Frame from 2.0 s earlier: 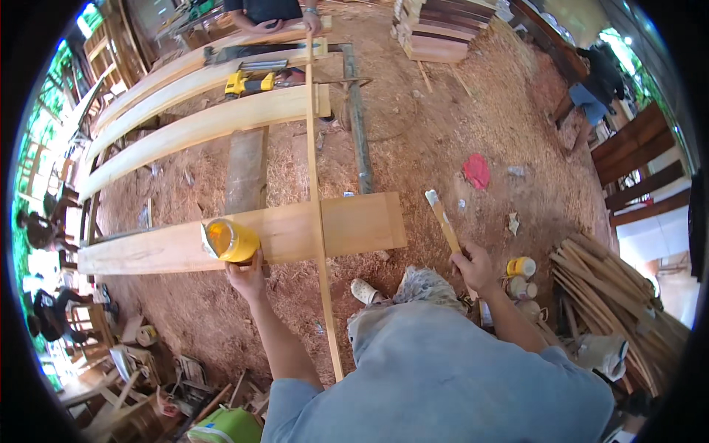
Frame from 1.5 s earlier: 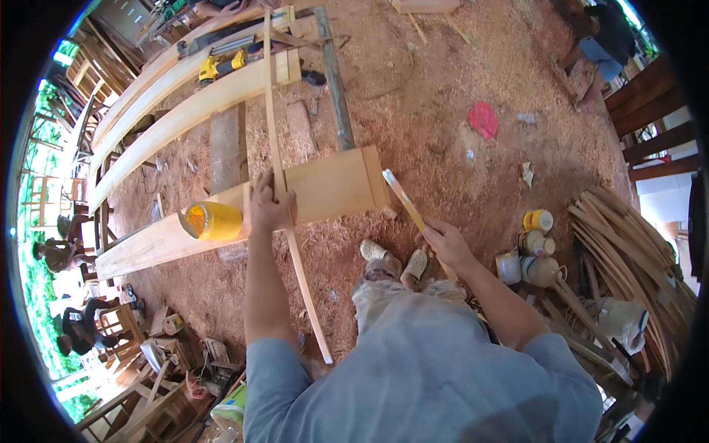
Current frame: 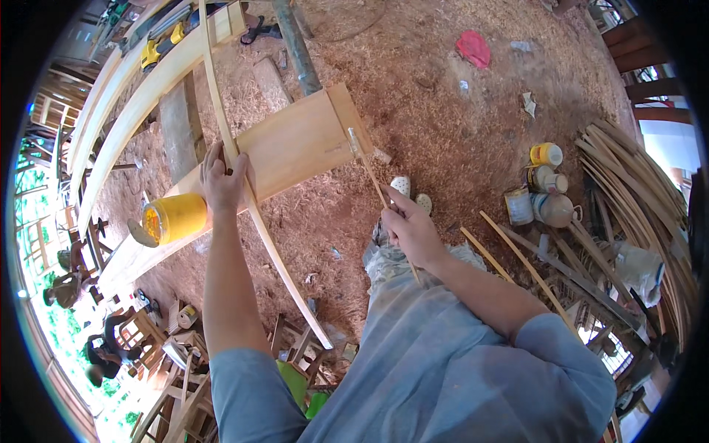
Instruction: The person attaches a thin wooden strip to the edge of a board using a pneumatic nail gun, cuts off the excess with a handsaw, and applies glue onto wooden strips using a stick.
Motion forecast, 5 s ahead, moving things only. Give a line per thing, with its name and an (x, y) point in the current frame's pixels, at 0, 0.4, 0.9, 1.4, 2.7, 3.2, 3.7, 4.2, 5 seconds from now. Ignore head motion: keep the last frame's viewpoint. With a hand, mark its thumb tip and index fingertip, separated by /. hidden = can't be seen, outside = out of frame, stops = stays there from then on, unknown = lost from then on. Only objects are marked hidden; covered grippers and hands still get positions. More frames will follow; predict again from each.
short wooden glue stick: (384, 204) (372, 198) (360, 188) (386, 181) (372, 164) (362, 160) (350, 163) (372, 166) (470, 147)
left hand: (241, 154)/(229, 154) (240, 156)/(227, 153) (240, 157)/(228, 161) (245, 155)/(232, 160) (248, 155)/(236, 160) (247, 156)/(234, 162) (242, 158)/(230, 163) (232, 161)/(216, 152) (260, 179)/(239, 165)
right hand: (384, 212)/(380, 187) (371, 206)/(371, 183) (366, 196)/(363, 173) (389, 173)/(376, 167) (370, 172)/(372, 144) (359, 166)/(363, 139) (347, 172)/(348, 144) (375, 176)/(374, 151) (470, 167)/(468, 151)

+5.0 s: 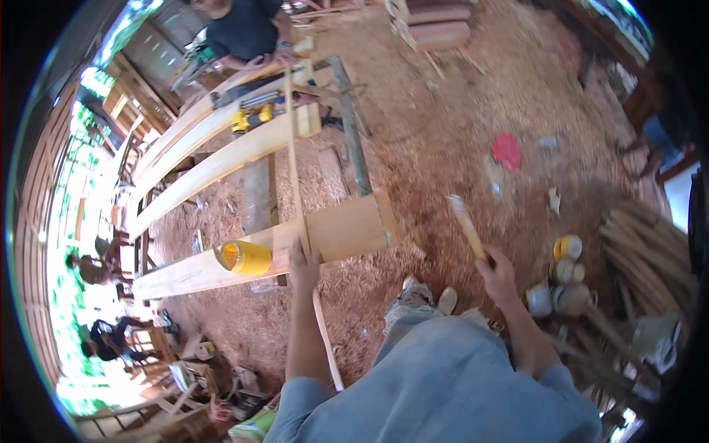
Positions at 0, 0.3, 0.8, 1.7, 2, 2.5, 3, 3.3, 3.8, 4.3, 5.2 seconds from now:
short wooden glue stick: (475, 244) (488, 214) (343, 205) (248, 212) (278, 223) (264, 226) (248, 207) (253, 211) (376, 303) (385, 323) (385, 322)
long thin wooden strip: (299, 210) (290, 197) (292, 193) (296, 234) stops
left hand: (313, 252)/(299, 238) (320, 283)/(311, 279) (325, 272)/(321, 271) (317, 395)/(313, 397) (308, 369)/(307, 369) (328, 341)/(324, 342) (318, 358)/(316, 361) (323, 367)/(315, 368) (326, 343)/(328, 347) (325, 342)/(345, 343) (318, 346)/(343, 345)
right hand: (473, 259)/(474, 247) (490, 225)/(488, 212) (360, 204)/(348, 197) (250, 206)/(249, 203) (289, 219)/(283, 210) (274, 217)/(269, 212) (251, 195)/(242, 198) (257, 190)/(250, 193) (391, 305)/(378, 300) (395, 326)/(384, 317) (390, 319)/(380, 314)

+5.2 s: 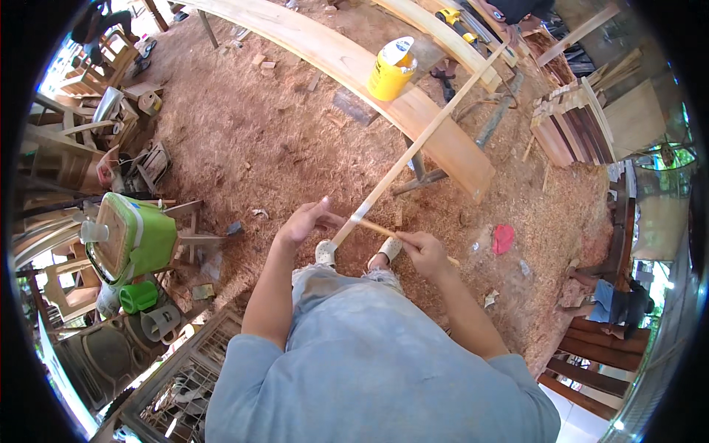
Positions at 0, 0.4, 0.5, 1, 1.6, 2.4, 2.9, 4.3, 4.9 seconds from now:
short wooden glue stick: (400, 237) (406, 226) (401, 238) (397, 239) (389, 254) (383, 265) (388, 255) (400, 247) (390, 256)
left hand: (326, 196)/(340, 217) (279, 212)/(287, 220) (275, 220)/(282, 227) (273, 242)/(277, 247) (275, 242)/(278, 249) (274, 243)/(278, 251) (273, 242)/(277, 248) (272, 246)/(278, 255) (271, 245)/(279, 255)
right hand: (408, 239)/(403, 228) (414, 232)/(410, 221) (410, 239)/(404, 229) (401, 246)/(396, 234) (397, 254)/(392, 243) (385, 268)/(380, 257) (391, 261)/(389, 249) (399, 254)/(394, 242) (392, 259)/(387, 248)

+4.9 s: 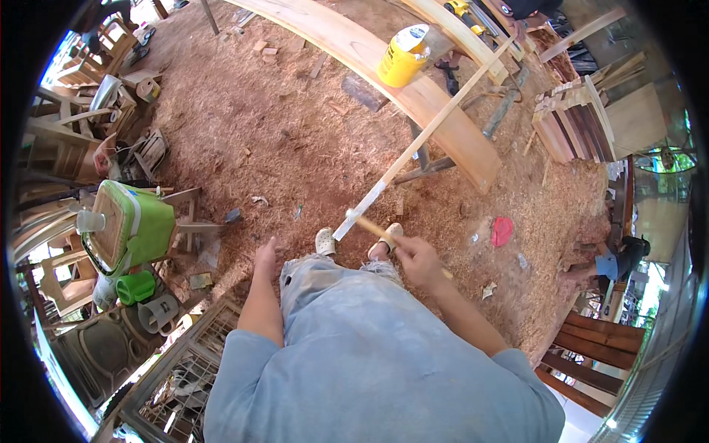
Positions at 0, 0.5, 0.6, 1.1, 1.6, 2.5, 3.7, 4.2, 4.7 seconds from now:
short wooden glue stick: (397, 244) (384, 257) (401, 229) (407, 216) (471, 74) (442, 50) (438, 30) (439, 27) (445, 26)
left hand: (273, 232)/(281, 242) (274, 227)/(279, 235) (271, 230)/(276, 238) (273, 228)/(280, 233) (287, 245)/(284, 243) (400, 80)/(380, 41) (412, 77)/(392, 55) stops
right hand: (399, 247)/(394, 236) (393, 258)/(386, 246) (406, 239)/(402, 227) (418, 220)/(413, 212) (466, 74)/(461, 66) (457, 57)/(455, 52) (428, 84)/(424, 53) (446, 77)/(429, 53) (444, 80)/(428, 56)

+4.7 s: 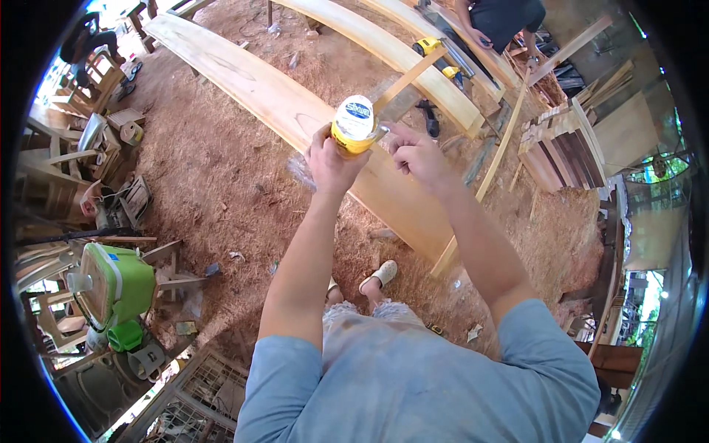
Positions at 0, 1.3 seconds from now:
short wooden glue stick: (403, 82) (384, 79)
left hand: (367, 150)/(342, 127) (349, 154)/(325, 131)
right hand: (397, 154)/(381, 124) (484, 196)/(488, 166)

